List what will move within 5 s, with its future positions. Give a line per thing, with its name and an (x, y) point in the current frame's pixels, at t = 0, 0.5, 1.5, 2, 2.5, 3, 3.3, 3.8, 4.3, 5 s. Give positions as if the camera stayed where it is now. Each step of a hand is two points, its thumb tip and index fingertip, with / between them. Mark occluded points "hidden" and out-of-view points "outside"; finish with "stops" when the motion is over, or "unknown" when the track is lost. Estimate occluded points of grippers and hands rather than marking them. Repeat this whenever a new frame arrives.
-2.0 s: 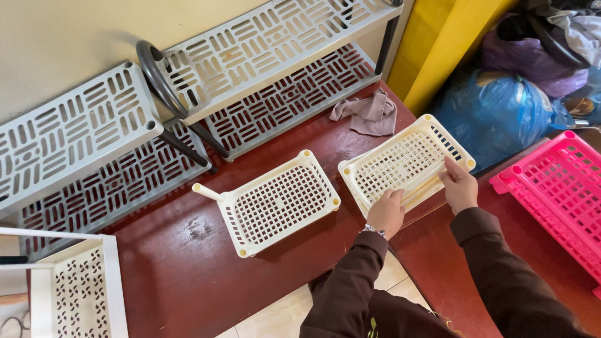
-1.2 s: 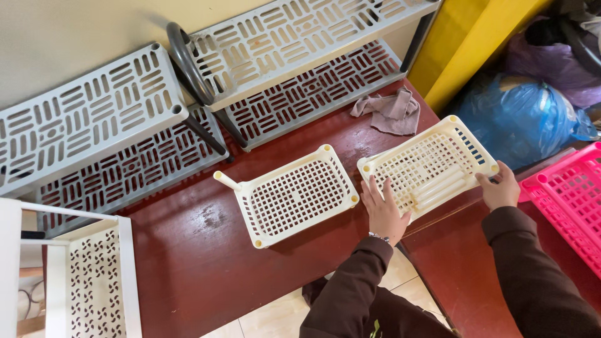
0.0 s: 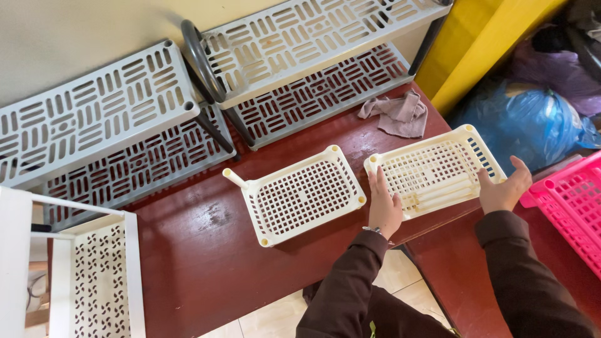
cream lattice basket tray: (303, 196) (303, 196) (316, 195) stops
long cream plastic post: (236, 179) (236, 179) (235, 183) (235, 183) (235, 183) (232, 182) (240, 179) (238, 180) (240, 179) (227, 149)
left hand: (395, 197)/(377, 167) (315, 184)/(288, 163) (230, 186)/(229, 176) (231, 186)/(227, 175) (236, 181)/(226, 188) (230, 185)/(226, 173) (237, 184)/(233, 175) (240, 182)/(229, 185) (242, 180)/(232, 185) (235, 159)/(226, 162)
right hand: (483, 172)/(511, 160) (348, 183)/(351, 161) (268, 228)/(263, 205) (270, 227)/(266, 205) (270, 227)/(266, 206) (272, 226)/(266, 204) (271, 227)/(266, 205) (272, 226)/(268, 204) stops

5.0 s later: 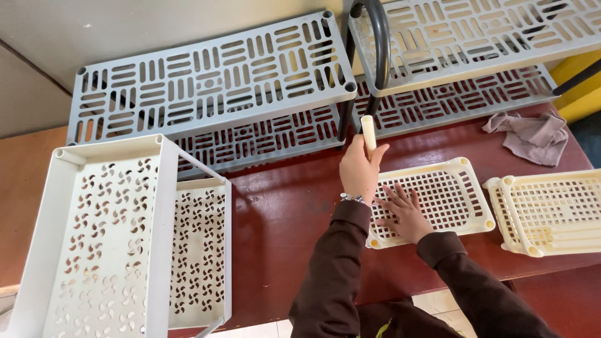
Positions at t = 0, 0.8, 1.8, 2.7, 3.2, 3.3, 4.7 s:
cream lattice basket tray: (428, 203) (417, 201) (417, 201) (417, 201) (421, 203) (421, 203) (419, 193)
long cream plastic post: (369, 134) (480, 189) (557, 217) (555, 189) stops
left hand: (385, 148)/(369, 148) (463, 200)/(457, 189) (534, 228)/(536, 216) (421, 211)/(418, 196) (368, 224)/(366, 211) (367, 226)/(362, 211) (367, 231)/(368, 224)
right hand: (379, 223)/(376, 199) (523, 181)/(517, 176) outside (519, 194)/(512, 193) (400, 240)/(400, 225) (386, 253)/(385, 231) (380, 233)/(378, 218)

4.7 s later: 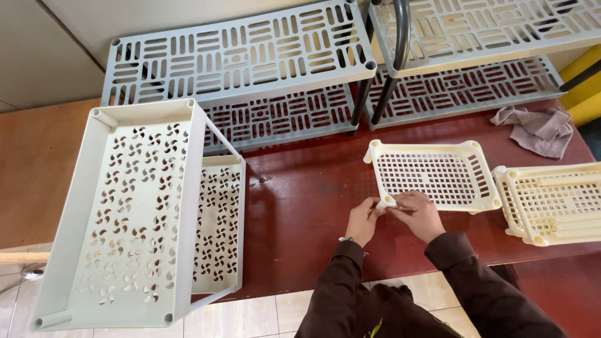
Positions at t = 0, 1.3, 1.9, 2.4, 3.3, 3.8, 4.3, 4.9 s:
short cream plastic foot: (381, 204) (384, 203) (383, 203) (384, 202) (384, 202) (360, 182) (400, 185) (416, 179)
left hand: (381, 209)/(382, 203) (385, 208)/(378, 203) (387, 208)/(376, 202) (384, 207)/(376, 202) (378, 211)/(385, 198) (362, 184)/(350, 172) (400, 195)/(392, 171) (426, 200)/(423, 189)
right hand: (394, 211)/(392, 197) (399, 209)/(393, 194) (398, 209)/(393, 194) (399, 209)/(393, 194) (398, 210)/(394, 194) (398, 213)/(391, 196) (395, 223)/(389, 211) (474, 196)/(475, 188)

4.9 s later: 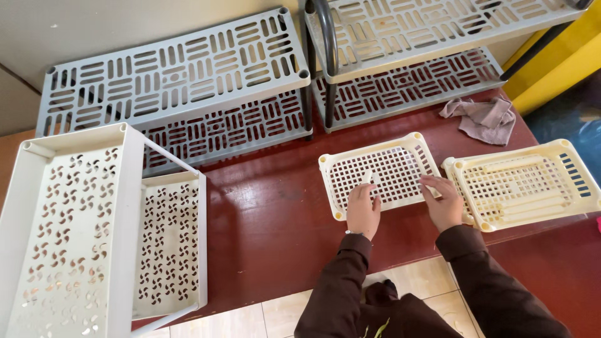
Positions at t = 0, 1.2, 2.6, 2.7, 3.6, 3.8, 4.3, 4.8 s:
cream lattice basket tray: (380, 176) (386, 170) (387, 165) (387, 163) (384, 165) stops
short cream plastic foot: (367, 177) (389, 178) (388, 171) (386, 170) (382, 172) stops
short cream plastic foot: hidden (513, 197) (530, 197) (525, 195) (500, 203) (500, 200) (494, 207) (479, 208)
left hand: (378, 197)/(374, 186) (396, 203)/(401, 198) (397, 192)/(402, 191) (398, 192)/(402, 190) (394, 193)/(398, 192) stops
right hand: (421, 188)/(421, 180) (453, 186)/(443, 176) (458, 175)/(443, 166) (455, 174)/(444, 166) (451, 174)/(444, 170) (446, 177)/(444, 174) (440, 186)/(451, 182) (438, 188)/(451, 182)

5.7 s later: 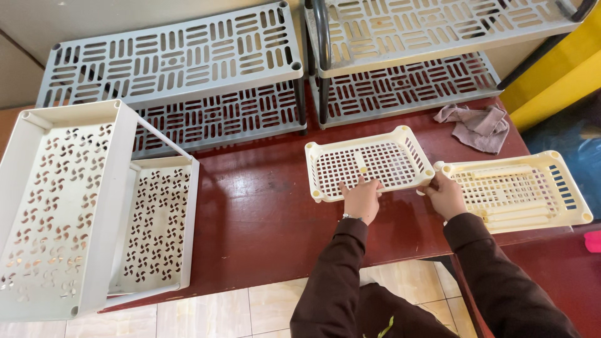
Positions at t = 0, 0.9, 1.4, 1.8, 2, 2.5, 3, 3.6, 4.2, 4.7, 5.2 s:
cream lattice basket tray: (367, 165) (367, 165) (361, 177) (362, 178) (363, 180) (359, 179) (364, 175) (362, 160) stops
short cream plastic foot: (422, 191) (422, 186) (401, 171) (375, 166) (358, 152) stops
left hand: (373, 194)/(380, 191) (371, 193)/(378, 191) (369, 208)/(373, 201) (367, 209)/(370, 201) (367, 211)/(370, 206) (313, 182)/(294, 163) (316, 187)/(308, 170) (305, 166)/(301, 150) (308, 160)/(308, 151) (306, 161)/(302, 158) (310, 161)/(308, 150)
right hand: (420, 188)/(425, 178) (431, 178)/(435, 168) (411, 168)/(409, 158) (397, 171)/(403, 157) (404, 169)/(410, 153) (412, 179)/(415, 157) (349, 187)/(360, 168) (328, 202)/(330, 179) (328, 205)/(326, 181) stops

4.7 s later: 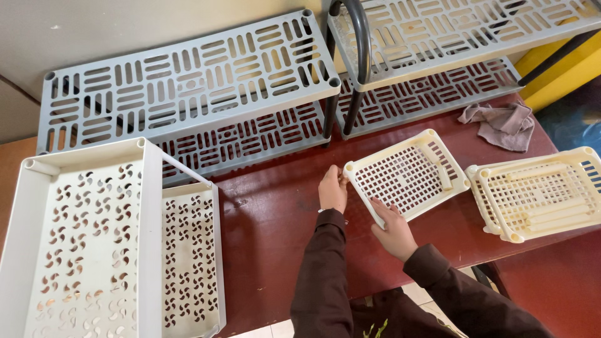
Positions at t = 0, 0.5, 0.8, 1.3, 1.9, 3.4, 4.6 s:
left hand: (342, 180)/(339, 177) (349, 179)/(345, 168) (348, 178)/(342, 172) (342, 178)/(339, 176) (341, 179)/(335, 176) (341, 180)/(340, 172) (358, 190)/(338, 168)

